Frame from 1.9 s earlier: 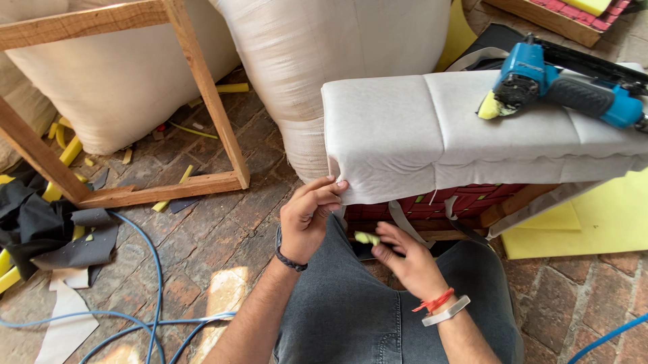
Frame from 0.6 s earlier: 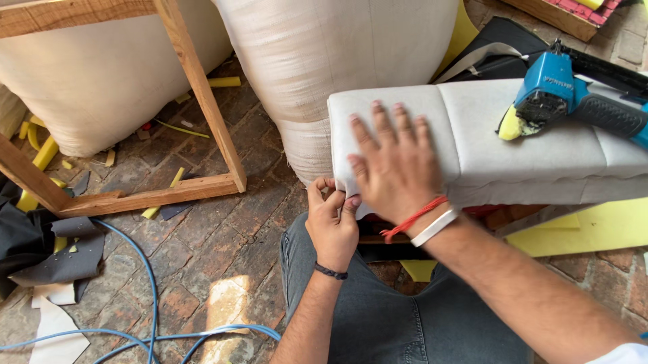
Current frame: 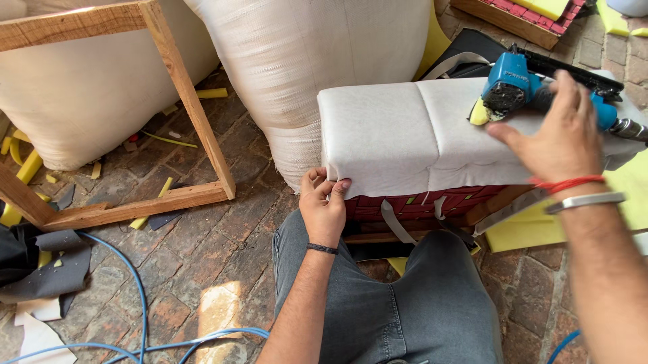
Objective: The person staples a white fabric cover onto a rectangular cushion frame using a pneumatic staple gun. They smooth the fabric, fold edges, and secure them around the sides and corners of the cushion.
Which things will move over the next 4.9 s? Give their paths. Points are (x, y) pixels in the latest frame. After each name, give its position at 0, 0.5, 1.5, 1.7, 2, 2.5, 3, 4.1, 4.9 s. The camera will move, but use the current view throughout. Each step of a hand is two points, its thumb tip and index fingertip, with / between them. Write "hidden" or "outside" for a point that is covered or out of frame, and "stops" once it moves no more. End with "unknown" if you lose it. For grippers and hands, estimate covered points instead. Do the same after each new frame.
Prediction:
white upholstered cushion frame: (466, 147) (467, 142) (480, 142) (483, 147) (484, 145) (479, 145) (485, 155) (490, 207) (448, 267)
blue pneumatic staple gun: (542, 91) (467, 168) (378, 219) (422, 227) (431, 220) (431, 236) (515, 304) (496, 324) (496, 324)
left hand: (349, 181)/(345, 185) (348, 179)/(343, 183) (344, 177)/(338, 182) (325, 153)/(322, 153) (399, 125)/(396, 93) (380, 127)/(378, 101) (389, 143)/(377, 104) (384, 203)/(353, 155) (326, 283)/(294, 236)
right hand: (487, 132)/(561, 74) (463, 205)/(471, 146) (373, 234)/(378, 204) (408, 242)/(419, 207) (415, 238)/(424, 213) (412, 246)/(424, 214) (482, 305)/(499, 286) (625, 158)/(644, 160) (596, 275)/(623, 273)

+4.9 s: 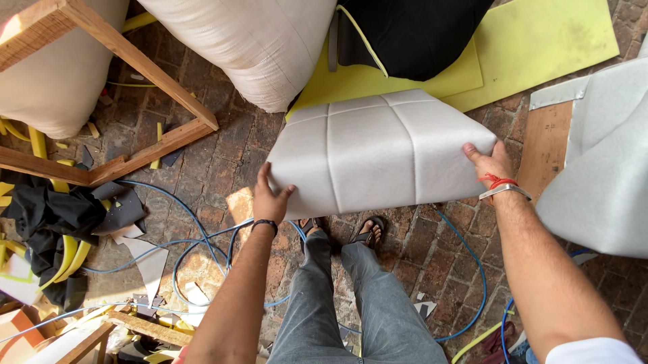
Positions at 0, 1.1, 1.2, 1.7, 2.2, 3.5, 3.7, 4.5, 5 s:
white upholstered cushion frame: (375, 157) (388, 126) (386, 121) (378, 112) (365, 109) (517, 71) (518, 72) (417, 80) (333, 121)
left hand: (295, 186)/(267, 161) (304, 142)/(274, 117) (302, 131)/(272, 104) (287, 113)/(257, 111) (276, 104)/(249, 106) (455, 104)/(435, 91) (407, 114)/(364, 97) (299, 118)/(281, 110) (416, 92)/(380, 57)
right hand: (464, 146)/(487, 139) (480, 91)/(516, 75) (477, 83)/(512, 67) (483, 69)/(496, 57) (489, 97)/(478, 104) (519, 92)/(522, 92) (524, 93)/(522, 94) (492, 53)/(461, 75) (425, 78)/(424, 94)

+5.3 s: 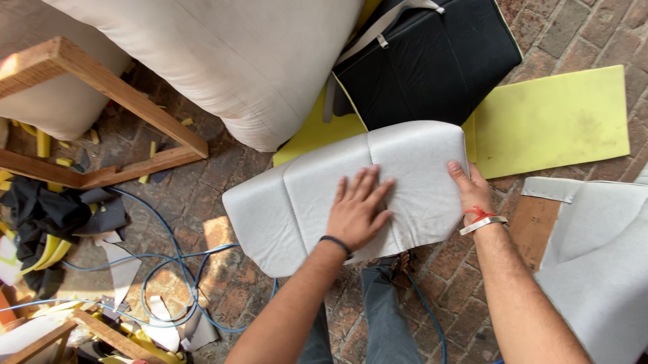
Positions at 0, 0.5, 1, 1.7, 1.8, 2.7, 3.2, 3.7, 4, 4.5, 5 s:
white upholstered cushion frame: (346, 195) (362, 191) (323, 180) (327, 187) (327, 185) (332, 148) (327, 158) (324, 143) (326, 144) (326, 137) (329, 139)
left hand: (391, 209)/(389, 178) (266, 206)/(255, 217) (242, 177)/(198, 167) (333, 204)/(316, 167) (333, 200)/(315, 161) (340, 153)/(326, 117) (357, 183)/(341, 130) (351, 172)/(338, 116) (338, 166)/(331, 115) (378, 90)/(388, 63) (345, 164)/(364, 155)
right hand: (453, 162)/(454, 155) (477, 147)/(475, 152) (423, 185)/(438, 173) (331, 198)/(343, 162) (332, 193)/(343, 157) (357, 131)/(361, 119) (364, 170)/(363, 163) (396, 141)/(382, 144) (374, 158)/(394, 136) (369, 169)/(392, 152) (368, 165)/(370, 153)

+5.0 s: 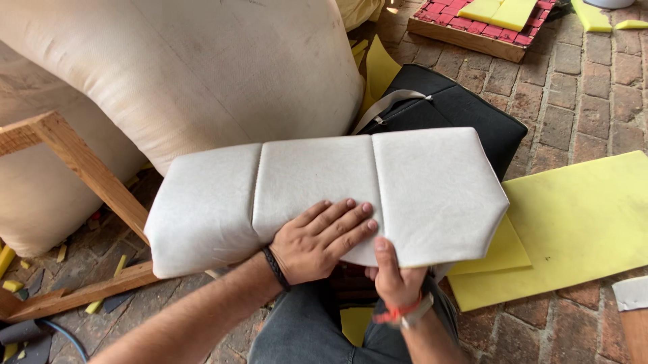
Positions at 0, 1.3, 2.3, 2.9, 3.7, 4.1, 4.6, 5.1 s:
white upholstered cushion frame: (324, 204) (319, 203) (319, 203) (320, 203) (318, 203) (313, 217) (323, 208) (311, 217)
blue pneumatic staple gun: hidden hidden hidden hidden (415, 267) (440, 135) (403, 146) (403, 146)
left hand: (347, 241)/(372, 219) (374, 223)/(384, 155) (363, 217)/(377, 151) (367, 216)/(381, 152) (362, 203)/(381, 155) (375, 239)/(379, 173) (240, 215)/(244, 198) (257, 227)/(258, 211)
right hand: (380, 237)/(381, 225) (375, 217)/(364, 223) outside/(435, 361) outside/(449, 357) (410, 268)/(420, 250) (413, 167)/(439, 135) (323, 209)/(327, 169) (264, 245)/(261, 246)

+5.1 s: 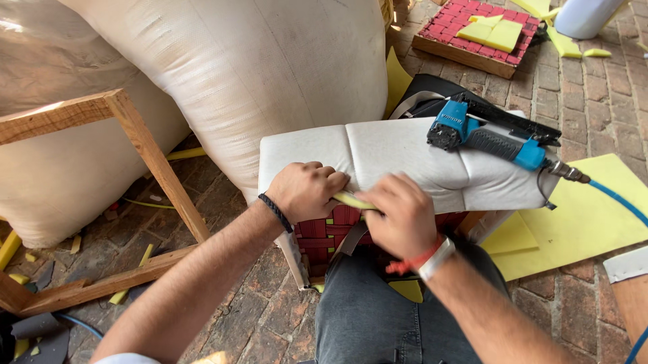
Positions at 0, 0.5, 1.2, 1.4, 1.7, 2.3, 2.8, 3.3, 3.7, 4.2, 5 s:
white upholstered cushion frame: (400, 182) (397, 174) (397, 169) (395, 171) (395, 171) (393, 174) (391, 173) (397, 167) (399, 176) (384, 189) (401, 179)
blue pneumatic staple gun: (486, 134) (486, 134) (486, 134) (486, 134) (486, 134) (486, 134) (460, 132) (380, 234) (537, 251) (525, 322) (601, 321)
left hand: (340, 195)/(341, 181) (339, 197)/(334, 193) (352, 193)/(360, 152) (324, 235)/(347, 174) (343, 229)/(349, 151) (331, 202)/(340, 140) (326, 200)/(341, 140) (332, 204)/(346, 141) (337, 219)/(344, 155) (498, 226)/(519, 174) (511, 196)/(518, 166)
right hand: (362, 204)/(363, 204) (354, 181)/(342, 190) (346, 211)/(352, 178) (345, 209)/(346, 192) (346, 202)/(334, 203) (387, 199)/(384, 203) (453, 159)/(468, 117) (388, 250)/(380, 217) (526, 274)/(551, 237) (500, 304)/(505, 299) (504, 179)/(515, 176)

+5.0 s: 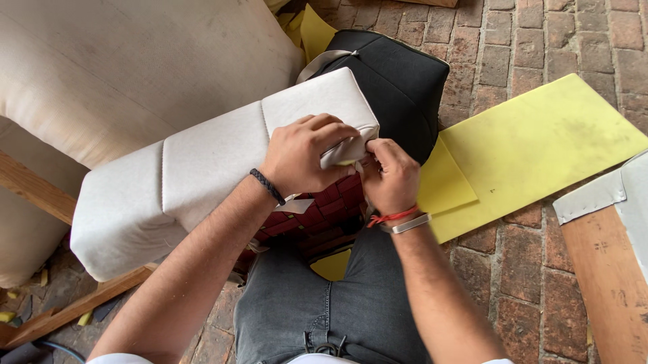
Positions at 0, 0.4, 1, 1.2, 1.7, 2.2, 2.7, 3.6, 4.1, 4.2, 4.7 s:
small yellow foam strip: hidden hidden hidden hidden hidden hidden (370, 152) (361, 222) hidden hidden hidden
left hand: (353, 169)/(354, 134) (371, 158)/(356, 142) (360, 145)/(366, 147) (364, 150)/(365, 149) (360, 141)/(365, 145) (369, 153)/(361, 153) (371, 144)/(356, 151) (373, 132)/(360, 141) (380, 186)/(368, 179) (378, 190)/(369, 182) (372, 164)/(386, 153)
right hand: (358, 148)/(364, 143) (380, 137)/(381, 136) (371, 156)/(356, 157) (371, 155)/(361, 158) (375, 149)/(370, 167) (375, 161)/(370, 179) (374, 153)/(364, 166) (370, 214)/(366, 203) (389, 161)/(378, 173) (373, 146)/(373, 166) (383, 170)/(376, 187)

